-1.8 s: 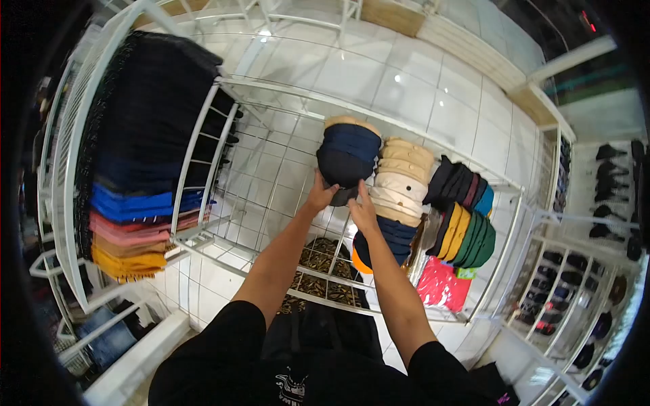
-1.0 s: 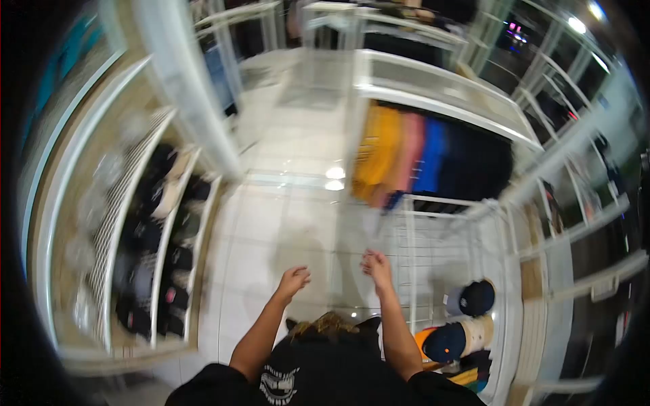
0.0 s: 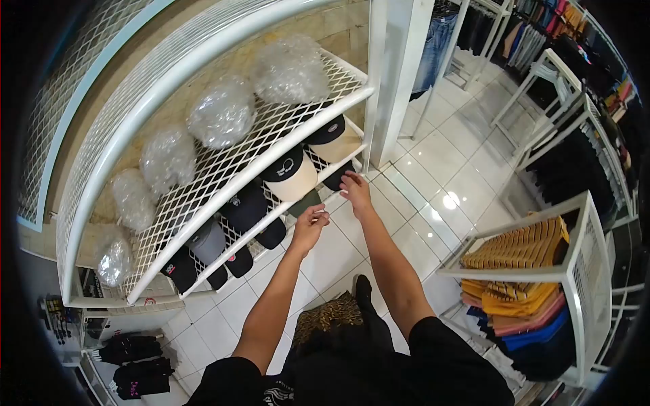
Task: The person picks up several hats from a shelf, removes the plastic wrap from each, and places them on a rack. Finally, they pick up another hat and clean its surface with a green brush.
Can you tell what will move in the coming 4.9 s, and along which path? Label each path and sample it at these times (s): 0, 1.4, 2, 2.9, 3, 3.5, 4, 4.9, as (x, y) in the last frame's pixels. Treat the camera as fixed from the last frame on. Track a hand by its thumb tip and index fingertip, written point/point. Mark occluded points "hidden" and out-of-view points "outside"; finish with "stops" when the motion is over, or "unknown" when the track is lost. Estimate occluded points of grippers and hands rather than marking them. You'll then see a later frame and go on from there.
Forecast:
black cap with tan brim: (332, 137) (358, 199) (351, 230) (345, 219) (345, 217) (356, 208) (454, 225) outside
crumpled clear plastic wrap: hidden (373, 178) (393, 202) (320, 146) (321, 145) (324, 140) stops
left hand: (327, 213)/(325, 204) (362, 232)/(359, 234) (337, 252)/(336, 252) (334, 249)/(335, 251) (334, 247)/(336, 248) (341, 234)/(344, 236) (422, 265)/(439, 243) outside
right hand: (343, 174)/(344, 170) (370, 208)/(379, 170) (405, 224)/(412, 203) (329, 154)/(322, 124) (330, 152)/(327, 120) (351, 190)/(348, 167) (449, 229)/(435, 220) outside

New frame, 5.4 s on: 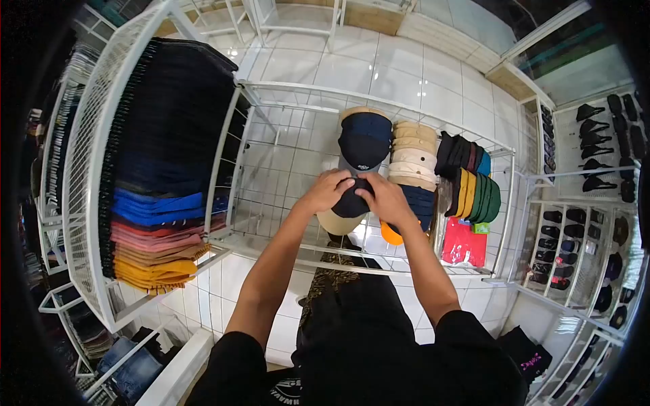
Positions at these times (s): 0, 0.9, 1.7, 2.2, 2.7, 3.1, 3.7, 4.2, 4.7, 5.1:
black cap with tan brim: (346, 204) (358, 163) stops
left hand: (351, 179)/(347, 177) (359, 177)/(350, 168) (262, 391)/(258, 384) outside outside outside outside outside outside outside
right hand: (358, 190)/(362, 177) (372, 167)/(379, 148) (259, 381)/(250, 379) outside outside outside outside outside outside outside

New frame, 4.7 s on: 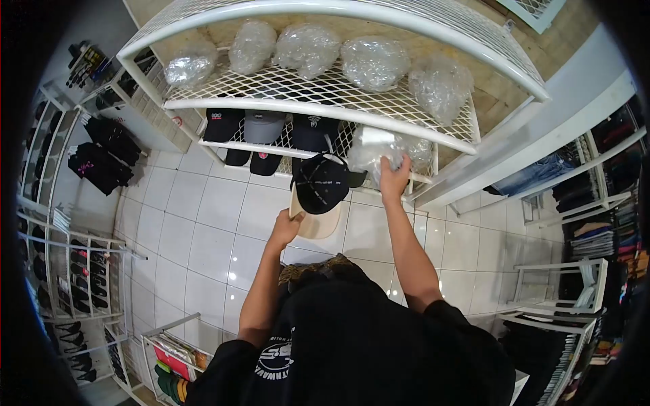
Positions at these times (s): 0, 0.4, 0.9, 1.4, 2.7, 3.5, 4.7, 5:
black cap with cream brim: (321, 193) (313, 200) (325, 197) (357, 214) outside outside outside outside
crumpled clear plastic wrap: (376, 151) (362, 134) stops
left hand: (303, 210)/(302, 209) (294, 220)/(294, 221) (309, 216)/(309, 213) (330, 188)/(338, 176) outside outside (256, 393)/(262, 387) (265, 326)/(274, 321)
right hand: (384, 155)/(400, 150) (369, 130)/(386, 134) (309, 204)/(322, 180) (394, 241)/(381, 216) outside outside (245, 398)/(250, 401) (262, 372)/(272, 374)

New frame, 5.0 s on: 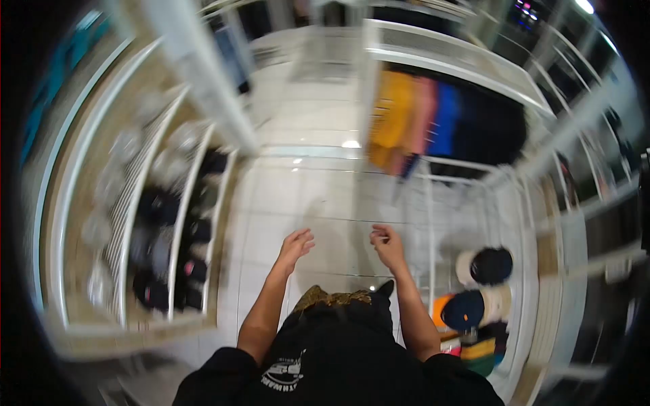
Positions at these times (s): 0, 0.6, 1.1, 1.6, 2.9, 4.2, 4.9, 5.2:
black cap with white graphic: (158, 206) (158, 206) (161, 204) (158, 209) (173, 224) (160, 219) (227, 222) (342, 257)
crumpled clear plastic wrap: hidden hidden hidden hidden (165, 219) (156, 204) stops
left hand: (307, 230)/(308, 228) (198, 255)/(200, 252) (187, 233)/(188, 233) (186, 235)/(186, 236) (186, 240)/(186, 240) (186, 244)/(186, 244) (221, 214)/(230, 207) (324, 215)/(337, 211)
right hand: (371, 233)/(373, 225) (195, 227)/(195, 225) (170, 201)/(176, 206) (177, 211)/(178, 212) (173, 217)/(160, 205) (181, 243)/(167, 226) (279, 200)/(268, 205) (393, 239)/(382, 228)

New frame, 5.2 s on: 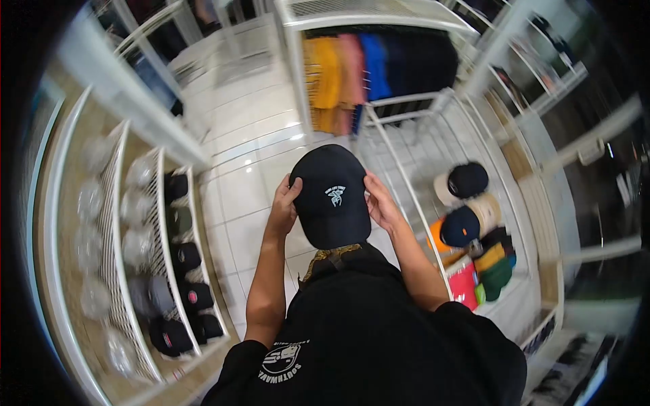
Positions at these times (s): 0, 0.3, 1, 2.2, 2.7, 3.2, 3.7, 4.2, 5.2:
black cap with white graphic: (331, 196) (406, 197) (444, 194) (451, 187) stops
grey cap: (151, 295) (151, 295) (151, 295) (151, 295) (151, 295) (151, 295) (151, 295) (157, 297) (158, 315)
left hand: (298, 174)/(308, 168) (415, 167)/(414, 158) (453, 183)/(446, 174) (292, 242)/(293, 240) (224, 348)/(223, 342) (185, 328)/(184, 323) (173, 316)/(174, 313) (180, 326)/(179, 328) (170, 304)/(176, 301)
right hand: (368, 175)/(354, 171) (439, 202)/(453, 178) (458, 194)/(474, 188) (337, 224)/(332, 212) (213, 319)/(208, 315) (170, 298)/(172, 295) (164, 284)/(168, 284) (161, 284)/(166, 285) (182, 305)/(173, 307)

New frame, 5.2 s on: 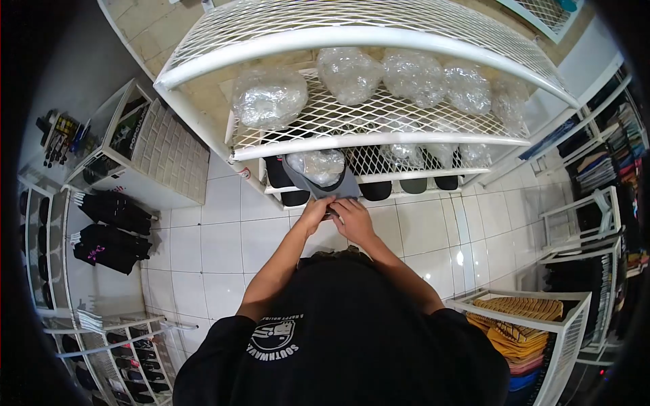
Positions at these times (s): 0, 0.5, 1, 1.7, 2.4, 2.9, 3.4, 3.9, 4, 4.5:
grey cap: (325, 181) (332, 200) (333, 206) (307, 210) (306, 211) (304, 270) (397, 405) outside outside outside
crumpled clear plastic wrap: (318, 165) (333, 174) (351, 183) (354, 146) (343, 155) (343, 155) (343, 155) hidden hidden hidden
left hand: (335, 191)/(338, 196) (325, 216)/(327, 213) (319, 213)/(318, 212) (288, 228)/(287, 226) (288, 229)/(290, 226) (292, 267)/(294, 261) (366, 387)/(389, 365) outside outside outside
right hand: (335, 213)/(333, 202) (333, 195)/(342, 158) (365, 185)/(370, 158) (349, 136)/(360, 119) (331, 170)/(341, 149) (293, 264)/(306, 252) outside/(409, 384) outside outside outside

